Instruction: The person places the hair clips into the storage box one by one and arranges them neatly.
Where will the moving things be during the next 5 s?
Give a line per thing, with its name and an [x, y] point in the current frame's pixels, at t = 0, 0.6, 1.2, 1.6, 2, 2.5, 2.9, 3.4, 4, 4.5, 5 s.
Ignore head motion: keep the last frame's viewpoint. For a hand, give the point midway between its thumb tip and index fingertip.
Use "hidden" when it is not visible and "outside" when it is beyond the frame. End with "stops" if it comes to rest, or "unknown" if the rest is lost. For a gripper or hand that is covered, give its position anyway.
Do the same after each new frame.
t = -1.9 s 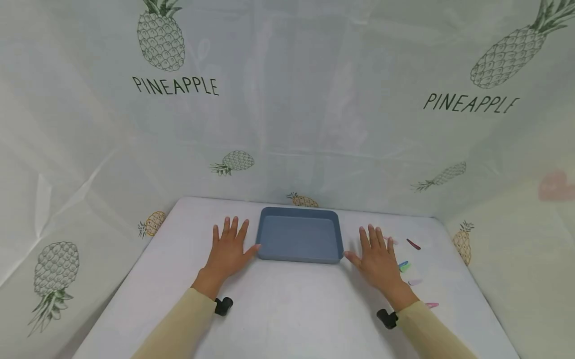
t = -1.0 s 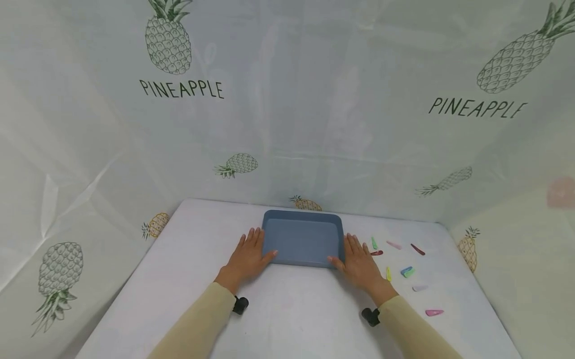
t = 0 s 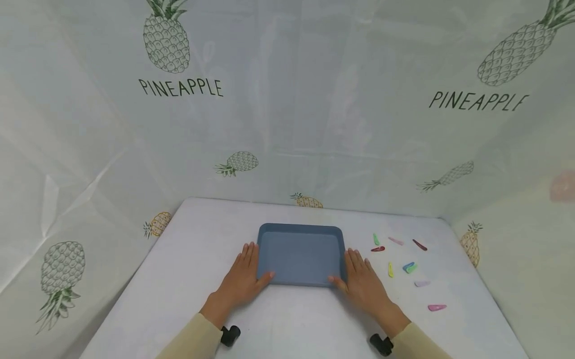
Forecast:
blue-gray rectangular tray: [301, 254] [303, 268] stops
left hand: [265, 263] [265, 277] [263, 281] stops
right hand: [341, 269] [345, 284] stops

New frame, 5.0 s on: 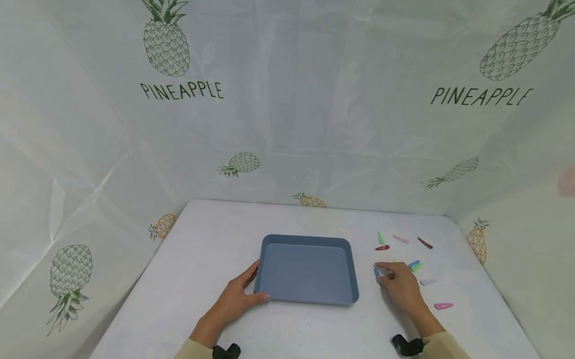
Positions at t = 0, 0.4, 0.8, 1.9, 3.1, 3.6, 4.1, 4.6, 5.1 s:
blue hair clip: [377, 273] [377, 273] [375, 271] [363, 261] [303, 257] [283, 259] [276, 260] stops
right hand: [383, 276] [382, 277] [381, 276] [369, 258] [306, 252] [286, 256] [279, 257] [277, 260] [276, 263]

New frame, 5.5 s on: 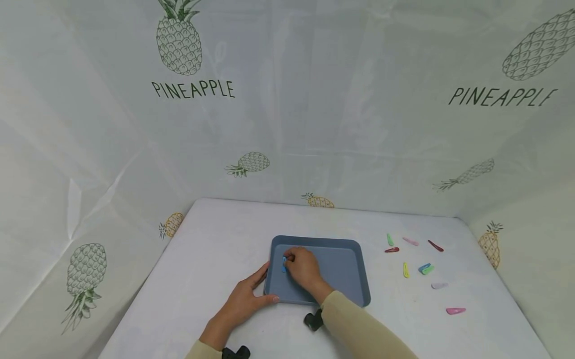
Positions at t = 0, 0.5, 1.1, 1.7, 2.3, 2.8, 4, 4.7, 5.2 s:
right hand: [285, 263] [286, 263] [287, 258] [313, 250] [371, 247] [410, 259] [415, 272] [408, 270] [409, 266]

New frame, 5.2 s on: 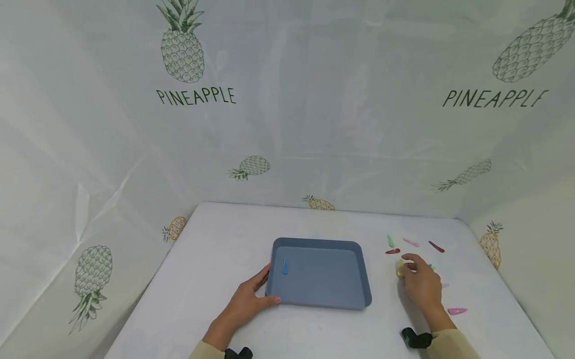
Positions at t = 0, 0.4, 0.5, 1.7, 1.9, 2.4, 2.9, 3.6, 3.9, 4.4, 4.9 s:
yellow hair clip: [400, 268] [391, 263] [387, 260] [330, 249] [322, 251] [310, 252] [295, 259] [290, 265] stops
right hand: [409, 266] [400, 261] [395, 257] [334, 248] [327, 249] [313, 251] [298, 257] [292, 264] stops

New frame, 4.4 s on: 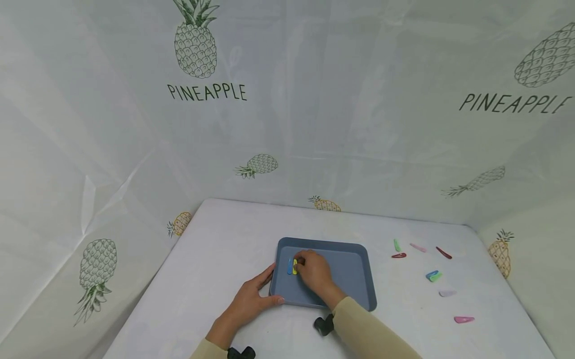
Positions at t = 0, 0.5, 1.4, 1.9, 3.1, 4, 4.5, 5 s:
right hand: [296, 266] [297, 267] [298, 261] [324, 246] [410, 253] [405, 259] stops

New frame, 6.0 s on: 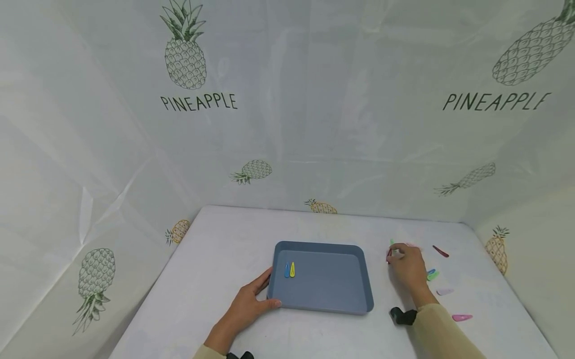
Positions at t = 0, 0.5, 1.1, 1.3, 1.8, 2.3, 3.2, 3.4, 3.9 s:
dark red hair clip: [389, 256] [389, 256] [381, 252] [378, 250] [364, 247] [345, 255] [318, 258] [312, 260] [302, 265]
right hand: [396, 257] [396, 257] [389, 251] [385, 249] [369, 245] [349, 252] [321, 256] [316, 258] [305, 263]

